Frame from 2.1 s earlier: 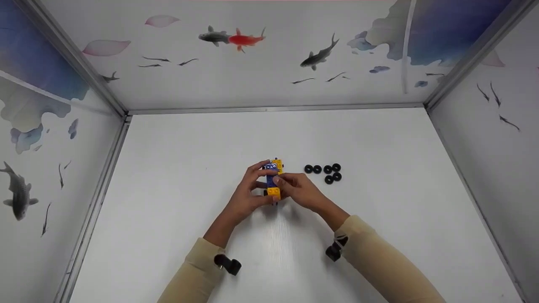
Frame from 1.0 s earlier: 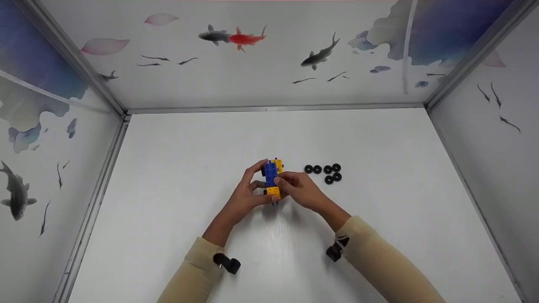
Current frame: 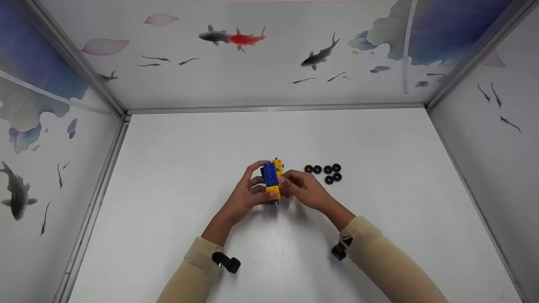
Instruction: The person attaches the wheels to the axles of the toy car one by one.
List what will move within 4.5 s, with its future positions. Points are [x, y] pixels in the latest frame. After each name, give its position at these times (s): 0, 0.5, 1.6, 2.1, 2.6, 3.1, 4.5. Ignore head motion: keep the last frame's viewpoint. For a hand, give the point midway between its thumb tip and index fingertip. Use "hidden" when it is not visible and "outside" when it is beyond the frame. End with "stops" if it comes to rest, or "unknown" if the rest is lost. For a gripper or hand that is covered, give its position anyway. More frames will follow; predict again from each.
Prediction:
black toy wheel: [329, 179] hidden [330, 179] [331, 178] [329, 175] [317, 170] [282, 171]
right hand: [283, 183] [301, 179] [329, 180] [329, 180] [329, 177] [315, 173] [286, 174]

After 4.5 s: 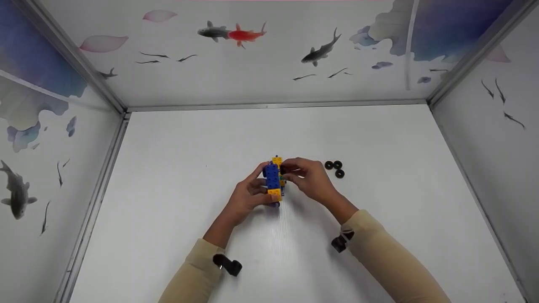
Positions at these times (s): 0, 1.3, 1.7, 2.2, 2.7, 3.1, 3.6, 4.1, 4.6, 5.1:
right hand: [286, 171] [286, 176] [285, 176] [285, 175] [286, 175] [285, 174] [287, 175] [299, 175] [323, 173] [340, 174]

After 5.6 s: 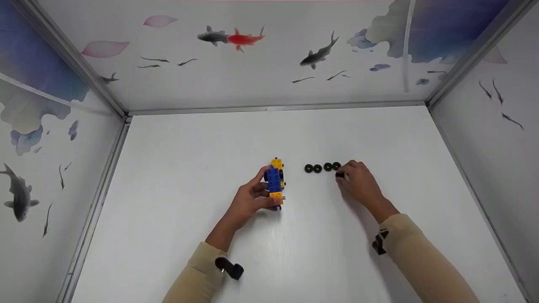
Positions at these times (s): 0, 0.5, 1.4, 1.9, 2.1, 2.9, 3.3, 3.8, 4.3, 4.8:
black toy wheel: [340, 174] [340, 174] [327, 171] [316, 175] [312, 177] [302, 182] [296, 185] [291, 188] [289, 191] [285, 191]
right hand: [341, 177] [340, 176] [325, 173] [316, 178] [313, 180] [302, 185] [297, 189] [292, 192] [290, 193] [288, 194]

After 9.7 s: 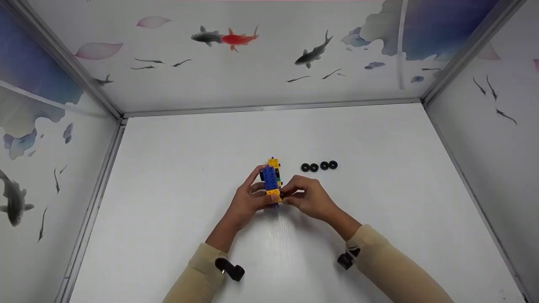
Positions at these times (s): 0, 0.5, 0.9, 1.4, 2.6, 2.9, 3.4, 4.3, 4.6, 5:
blue and yellow toy car: [270, 183] [270, 184] [270, 185] [269, 187] [269, 189] [269, 189] [261, 185] [246, 180] stops
black toy wheel: [277, 173] [277, 173] [277, 175] [277, 176] [278, 180] [277, 180] [268, 175] [253, 172] stops
black toy wheel: [281, 194] [281, 195] [280, 196] [280, 198] [280, 200] [280, 200] [271, 196] [255, 191] [254, 188] [251, 188]
left hand: [275, 181] [274, 181] [276, 184] [275, 186] [277, 196] [277, 197] [269, 193] [255, 185] [253, 184] [250, 182]

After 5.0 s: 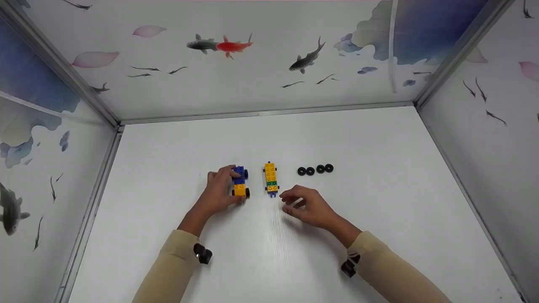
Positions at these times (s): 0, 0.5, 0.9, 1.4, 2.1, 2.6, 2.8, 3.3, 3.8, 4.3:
left hand: [247, 186] [246, 187] [248, 183] [257, 181] [268, 181] [277, 185] [281, 185] stops
right hand: [285, 204] [286, 204] [286, 203] [292, 200] [298, 196] [300, 193] stops

